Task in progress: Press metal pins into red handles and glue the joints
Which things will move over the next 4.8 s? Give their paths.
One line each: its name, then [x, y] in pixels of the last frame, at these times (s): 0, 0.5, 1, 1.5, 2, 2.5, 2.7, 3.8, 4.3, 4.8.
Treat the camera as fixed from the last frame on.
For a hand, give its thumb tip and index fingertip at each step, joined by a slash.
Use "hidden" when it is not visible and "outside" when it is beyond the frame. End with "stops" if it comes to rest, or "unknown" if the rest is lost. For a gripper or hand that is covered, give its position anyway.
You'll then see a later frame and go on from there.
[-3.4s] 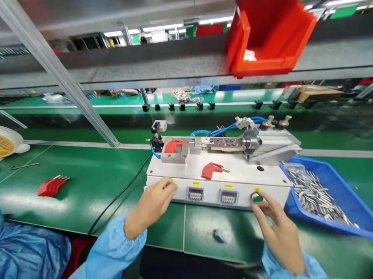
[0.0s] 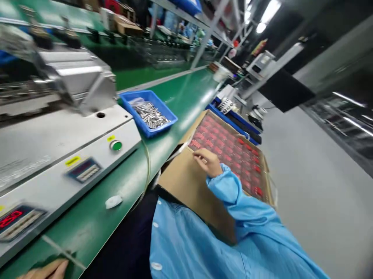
white glue bottle: [114, 201] [114, 201] [114, 201] [114, 201] [101, 196] [100, 202] [98, 203] [94, 204] [95, 204] [100, 196]
red plastic handle: hidden hidden [276, 168] [103, 239] [72, 246] [56, 252] [55, 255] stops
right hand: [193, 152]/[195, 156] [254, 170]/[257, 169] [260, 145]/[256, 159] [100, 251]/[104, 234] [107, 196]/[106, 189] [95, 201]/[102, 198] [93, 203]/[101, 199] [90, 204]/[100, 198] [92, 203]/[100, 198] [99, 195]/[106, 190]

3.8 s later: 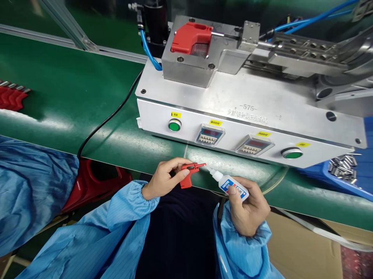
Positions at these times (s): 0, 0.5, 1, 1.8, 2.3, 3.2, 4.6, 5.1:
white glue bottle: [231, 186] [232, 186] [237, 185] [240, 180] stops
red plastic handle: [190, 36] [190, 36] [190, 36] [190, 36] [190, 36] [190, 36] [195, 33] outside
red plastic handle: [187, 174] [188, 175] [186, 174] [178, 179] [181, 180] [190, 173] [188, 170] [178, 159]
left hand: [190, 169]/[193, 164] [190, 169]/[193, 164] [189, 168]/[193, 164] [181, 172]/[180, 164] [183, 173]/[184, 165] [191, 166]/[195, 163] [187, 161]/[194, 160] [181, 159]/[183, 150]
right hand: [228, 181]/[226, 180] [228, 181]/[227, 180] [236, 182]/[232, 179] [339, 191]/[332, 182] outside [244, 15]/[237, 18] [220, 26]/[207, 31] outside

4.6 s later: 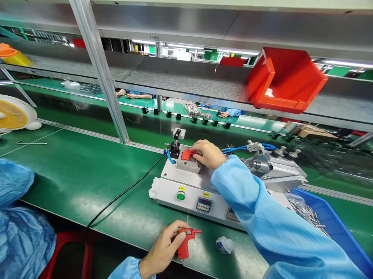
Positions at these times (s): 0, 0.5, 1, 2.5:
red plastic handle: [187, 154] [195, 139] [214, 179] [212, 180]
red plastic handle: [185, 242] [176, 229] [184, 173] [189, 154]
left hand: [185, 229]/[189, 231] [180, 227]/[179, 219] [185, 177]/[188, 169] [179, 194]/[182, 195]
right hand: [196, 152]/[191, 152] [201, 143]/[200, 143] [221, 179]/[221, 177] [256, 218]/[259, 218]

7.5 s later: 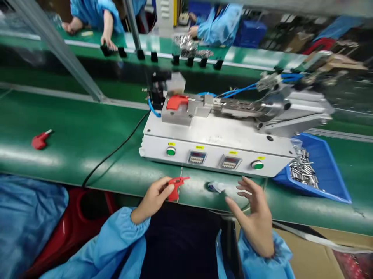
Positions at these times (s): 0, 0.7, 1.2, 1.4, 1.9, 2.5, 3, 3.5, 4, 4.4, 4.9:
white glue bottle: [215, 187] [213, 196] [211, 197] [211, 196] [215, 191] [221, 193] stops
red plastic handle: [175, 188] [174, 187] [174, 189] [175, 188] [174, 188] [172, 190] [176, 192] [181, 190] [178, 187] [178, 186] [172, 180]
metal pin: hidden hidden hidden hidden hidden hidden hidden [301, 143] [204, 95] [203, 98] hidden
left hand: [176, 185]/[177, 190] [176, 185]/[178, 188] [176, 186]/[179, 187] [176, 186]/[178, 188] [176, 186]/[177, 189] [171, 188]/[167, 183] [177, 191]/[174, 186] [183, 188]/[182, 186] [179, 185]/[181, 184] [180, 184]/[182, 183] [171, 177]/[175, 169]
right hand: [227, 195]/[236, 177] [204, 191]/[203, 192] [203, 190]/[202, 192] [203, 191]/[201, 191] [212, 190]/[210, 187] [290, 183]/[282, 180] [293, 165]/[299, 167] [304, 144]/[297, 141] [204, 95]/[200, 97] [204, 98]/[196, 99] [186, 96]/[182, 98]

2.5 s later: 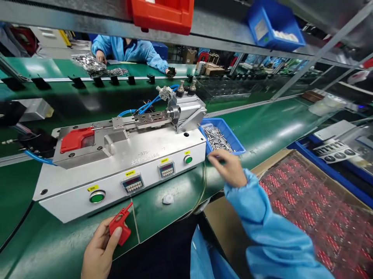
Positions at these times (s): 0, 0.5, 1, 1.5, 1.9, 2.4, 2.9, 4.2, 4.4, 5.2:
red plastic handle: [76, 139] [76, 139] [76, 139] [76, 139] [76, 139] [71, 129] [128, 142] [135, 146] stops
red plastic handle: [121, 226] [124, 226] [130, 219] [123, 219] [123, 218] [111, 217] [95, 214] [72, 134] stops
metal pin: hidden hidden [185, 132] [103, 113] [105, 115] hidden hidden hidden hidden hidden
left hand: [119, 224]/[118, 219] [125, 225]/[125, 218] [129, 216]/[134, 211] [122, 217]/[129, 212] [121, 216]/[129, 210] [105, 217]/[114, 202] [101, 210]/[100, 198] [71, 151]/[80, 151] [89, 190]/[95, 185] [115, 174]/[118, 166]
right hand: [208, 156]/[205, 156] [209, 140]/[212, 140] [181, 134]/[186, 130] [104, 112]/[101, 115] [105, 116]/[99, 119] [82, 119]/[80, 122] [137, 136]/[136, 136] [183, 151]/[184, 150] [187, 152]/[187, 152] [185, 170]/[185, 173]

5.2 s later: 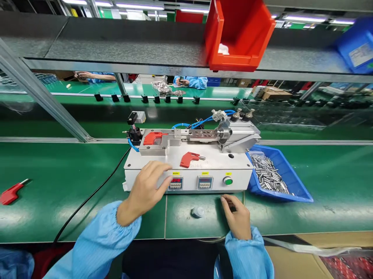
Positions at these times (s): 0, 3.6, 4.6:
red plastic handle: hidden [294, 250] [176, 227]
right hand: [222, 196]/[221, 199] [289, 251]/[280, 240] [186, 222]/[189, 235]

